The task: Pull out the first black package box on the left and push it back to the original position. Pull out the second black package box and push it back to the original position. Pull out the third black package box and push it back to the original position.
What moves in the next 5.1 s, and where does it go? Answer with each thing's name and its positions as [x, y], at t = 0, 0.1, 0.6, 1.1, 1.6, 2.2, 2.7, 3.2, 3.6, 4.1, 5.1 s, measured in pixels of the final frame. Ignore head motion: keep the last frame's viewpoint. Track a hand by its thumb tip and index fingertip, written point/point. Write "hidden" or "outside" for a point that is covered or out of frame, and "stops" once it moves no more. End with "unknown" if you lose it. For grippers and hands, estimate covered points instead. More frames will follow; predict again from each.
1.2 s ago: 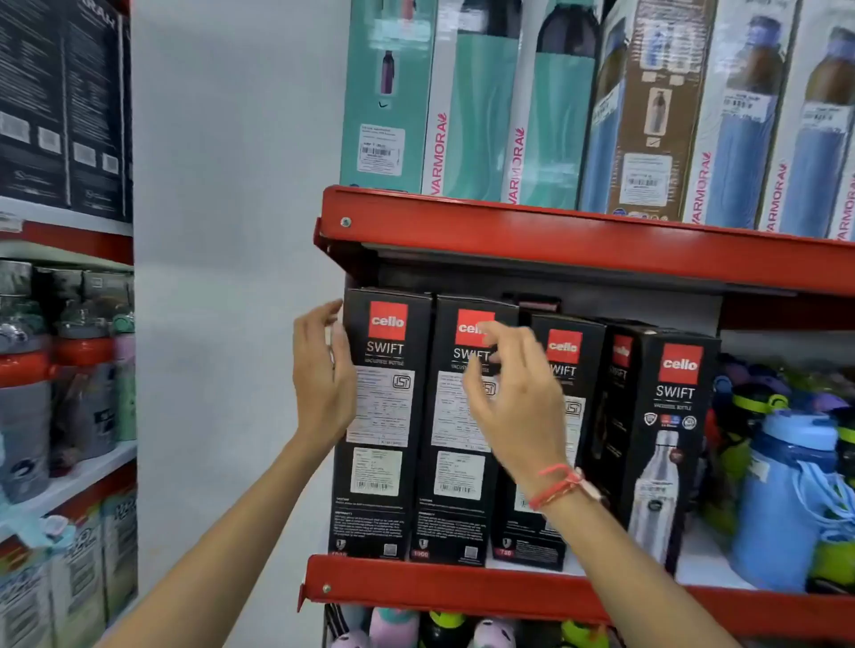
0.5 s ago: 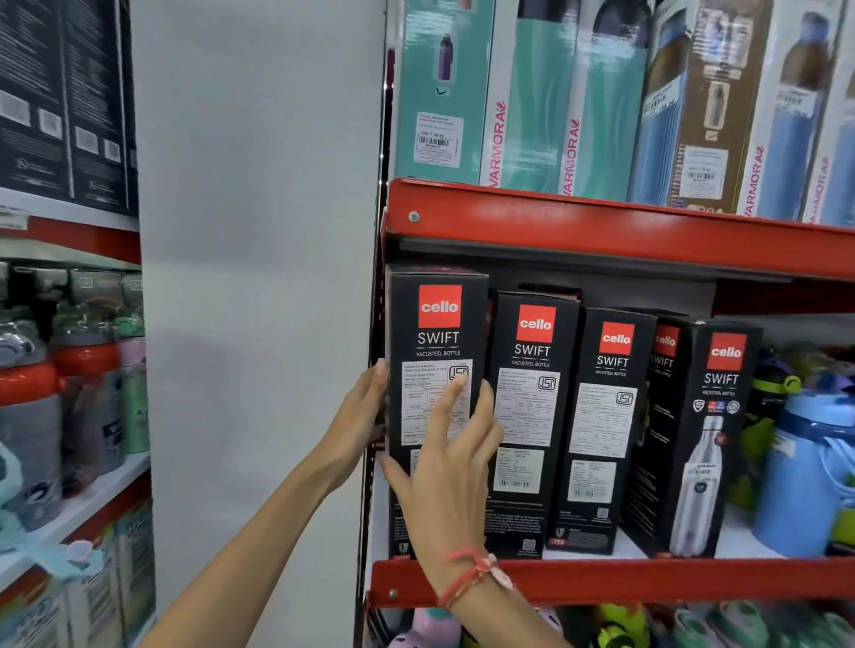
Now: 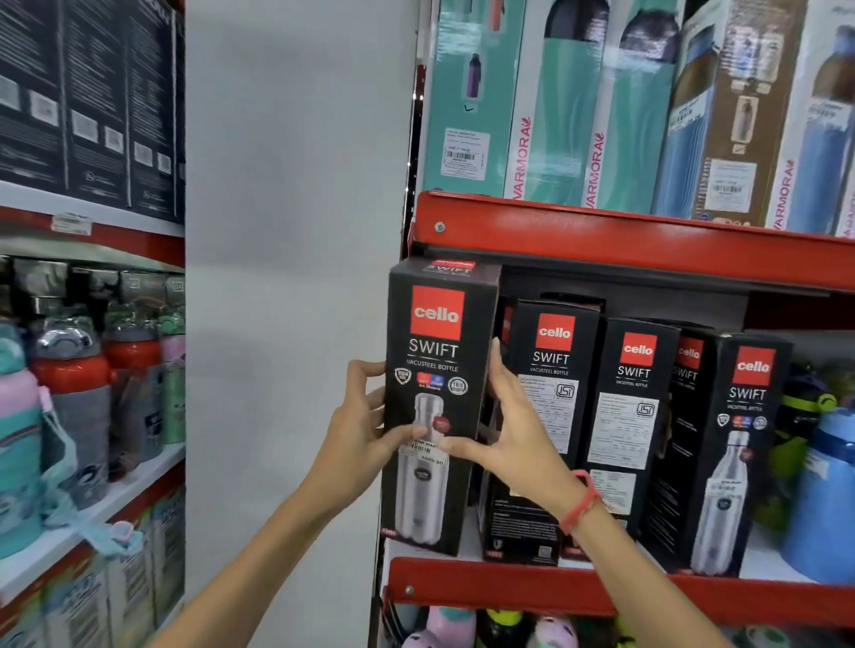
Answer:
black Cello Swift bottle box: [541, 425] [541, 425] [541, 425] [533, 427] [613, 414] [584, 420] [542, 430] stops
black Cello Swift bottle box: [624, 436] [624, 436] [624, 436] [624, 436] [624, 436] [624, 436] [624, 436] [645, 421] [758, 460] [762, 467] [637, 439]
left hand: [420, 427]/[394, 381] [427, 421]/[399, 376] [424, 424]/[403, 386] [431, 431]/[402, 385] [569, 492]/[529, 373] [585, 479]/[526, 370] [541, 460]/[497, 368] [539, 461]/[501, 377] [664, 468]/[579, 386] [757, 538]/[685, 405] [616, 467]/[578, 385]
right hand: [433, 438]/[490, 334] [436, 431]/[488, 332] [445, 422]/[483, 352] [485, 408]/[578, 360] [584, 459]/[708, 362] [614, 436]/[648, 314] [574, 404]/[596, 335] [592, 399]/[677, 335] [710, 416]/[794, 319] [802, 456]/[789, 322] [646, 434]/[675, 348]

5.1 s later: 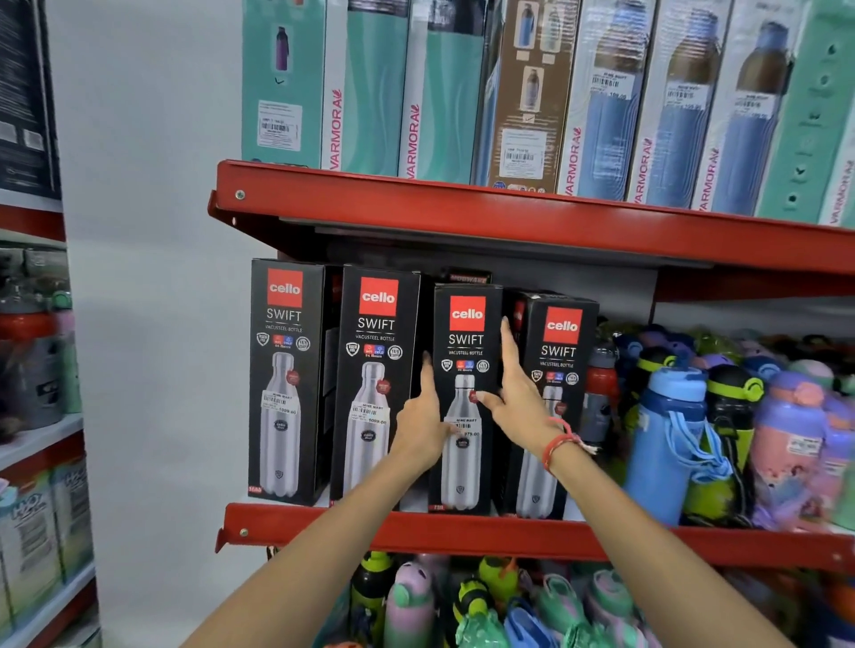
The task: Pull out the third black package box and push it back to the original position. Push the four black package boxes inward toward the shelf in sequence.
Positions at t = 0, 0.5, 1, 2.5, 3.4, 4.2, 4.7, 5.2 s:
left hand: [453, 426]/[424, 350] [432, 407]/[423, 333] [294, 385]/[287, 356] [327, 451]/[330, 423] [339, 456]/[373, 451] [406, 457]/[424, 446] [523, 471]/[511, 454] [521, 468]/[517, 453]
right hand: [478, 395]/[502, 314] [480, 405]/[493, 332] [374, 381]/[368, 341] [391, 437]/[411, 418] [481, 462]/[480, 449] [498, 456]/[490, 434] [580, 454]/[583, 438] [583, 458]/[582, 430]

